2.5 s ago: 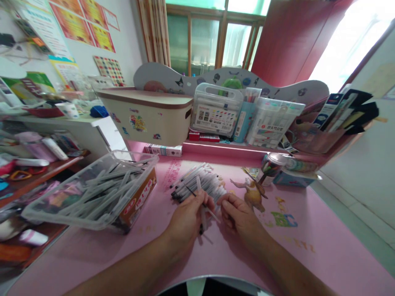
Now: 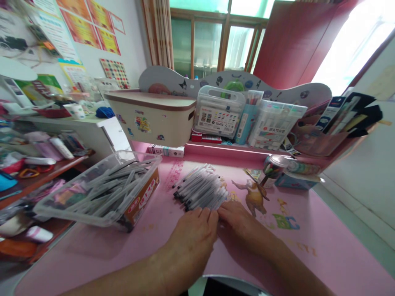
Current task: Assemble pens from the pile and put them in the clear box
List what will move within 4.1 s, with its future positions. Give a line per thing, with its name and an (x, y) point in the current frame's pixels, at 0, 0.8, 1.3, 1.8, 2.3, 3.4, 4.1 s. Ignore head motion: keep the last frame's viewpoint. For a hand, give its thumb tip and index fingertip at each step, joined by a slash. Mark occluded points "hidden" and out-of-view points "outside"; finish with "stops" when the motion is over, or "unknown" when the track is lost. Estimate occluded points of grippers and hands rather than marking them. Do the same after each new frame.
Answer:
translucent grey pen: hidden hidden hidden (216, 211) (210, 195) (206, 192) (206, 191)
left hand: (212, 242)/(220, 231) (212, 218)/(213, 225) (205, 220)/(209, 223) (204, 215)/(208, 216) (214, 197)/(214, 196) (210, 189)/(209, 191) (208, 189)/(209, 191)
right hand: (217, 225)/(214, 227) (219, 217)/(219, 225) (216, 220)/(216, 226) (220, 222)/(214, 199) (228, 197)/(225, 215) (228, 196)/(227, 205) (227, 197)/(225, 200)

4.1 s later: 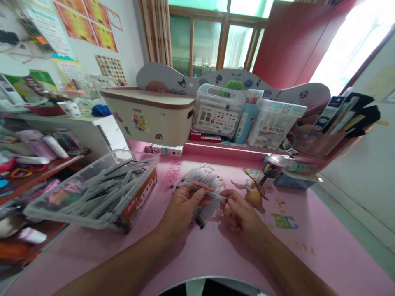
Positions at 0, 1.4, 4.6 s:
left hand: (208, 189)/(208, 191) (199, 182)/(200, 185) (130, 171)/(134, 160)
right hand: (227, 197)/(224, 200) (228, 201)/(229, 200) (218, 215)/(213, 220)

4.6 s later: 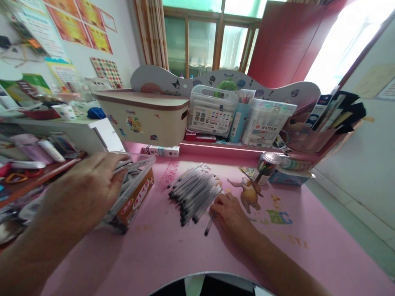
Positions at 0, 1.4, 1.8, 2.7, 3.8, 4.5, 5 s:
translucent grey pen: (211, 220) hidden (209, 218) (199, 192) stops
left hand: (125, 172)/(129, 161) (198, 223)/(203, 224) (199, 220)/(203, 223) (206, 194)/(205, 194) (206, 194)/(204, 194) (205, 193)/(204, 193) (201, 190)/(200, 191)
right hand: (214, 213)/(210, 218) (208, 225)/(209, 230) (209, 221)/(205, 228) (221, 195)/(220, 215) (220, 199)/(220, 201) (219, 196)/(221, 206) (218, 202)/(220, 205)

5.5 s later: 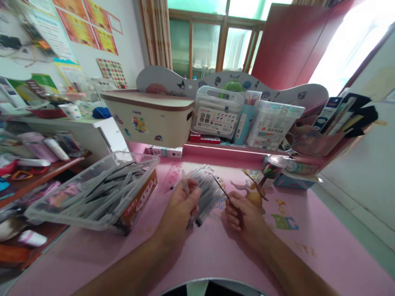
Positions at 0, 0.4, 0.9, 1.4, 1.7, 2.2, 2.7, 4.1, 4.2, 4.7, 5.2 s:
translucent grey pen: (187, 193) (201, 210) (211, 228) (213, 233) (210, 226) (200, 212) (167, 181) hidden hidden hidden hidden
translucent grey pen: hidden hidden hidden hidden hidden hidden (207, 214) (212, 219) (210, 217) (212, 206) hidden
thin black pen refill: (225, 192) (209, 218) hidden hidden hidden hidden hidden hidden hidden hidden hidden
left hand: (201, 187)/(196, 185) (205, 193)/(206, 208) (217, 214)/(220, 213) (220, 211)/(224, 208) (220, 216)/(219, 211) (212, 204)/(210, 202) (181, 193)/(183, 189) (179, 201)/(189, 199) (192, 216)/(205, 214) (205, 207)/(204, 212) (199, 225)/(204, 228)
right hand: (227, 197)/(232, 205) (223, 207)/(222, 209) (226, 214)/(214, 205) (218, 220)/(207, 205) (222, 213)/(213, 200) (226, 206)/(221, 205) (215, 212)/(210, 214) (219, 216)/(218, 217) (220, 216)/(218, 217) (222, 214)/(213, 209) (210, 228)/(212, 232)

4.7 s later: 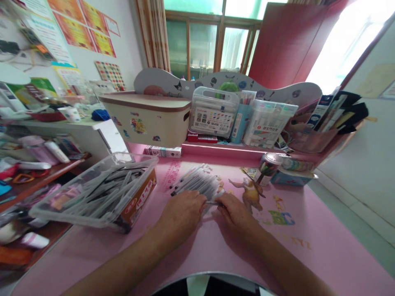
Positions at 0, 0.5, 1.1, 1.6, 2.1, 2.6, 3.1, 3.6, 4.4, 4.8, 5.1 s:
translucent grey pen: (210, 203) hidden hidden (200, 195) (199, 194) (200, 195) (198, 195) (199, 196) (180, 184) (194, 196) (194, 204)
thin black pen refill: hidden hidden hidden hidden hidden hidden hidden hidden (215, 200) (213, 201) (204, 212)
left hand: (203, 205)/(202, 210) (197, 222)/(203, 225) (195, 220)/(201, 223) (206, 196)/(206, 197) (207, 195)/(205, 195) (209, 197)/(206, 196) (208, 196)/(205, 196) (208, 198)/(206, 197) (186, 181)/(190, 185) (211, 201)/(204, 196) (199, 191)/(199, 203)
right hand: (220, 211)/(211, 206) (209, 225)/(210, 229) (211, 224)/(204, 219) (222, 197)/(217, 214) (221, 201)/(220, 202) (222, 195)/(221, 211) (219, 202)/(222, 209) (219, 199)/(224, 209) (219, 201)/(221, 208) (218, 201)/(219, 206) (222, 212)/(222, 201)

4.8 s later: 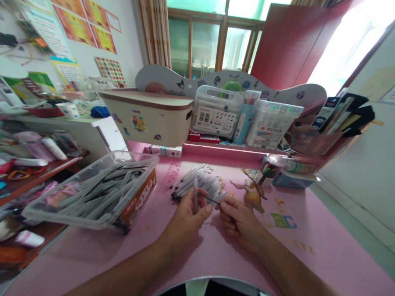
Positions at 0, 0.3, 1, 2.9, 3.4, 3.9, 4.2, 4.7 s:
translucent grey pen: (196, 197) (195, 205) (203, 220) (136, 137) hidden hidden hidden hidden
translucent grey pen: hidden hidden hidden (210, 219) (210, 220) (210, 219) (208, 216) (210, 210)
thin black pen refill: (215, 202) (206, 214) hidden hidden hidden hidden hidden hidden
left hand: (213, 203)/(205, 197) (201, 192)/(200, 205) (209, 208)/(214, 206) (143, 146)/(143, 152) unknown
right hand: (220, 203)/(220, 208) (224, 215)/(223, 203) (212, 224)/(203, 214) (222, 211)/(215, 208) (221, 210)/(215, 208) (222, 211)/(215, 208) (222, 210)/(218, 212) (223, 214)/(215, 215)

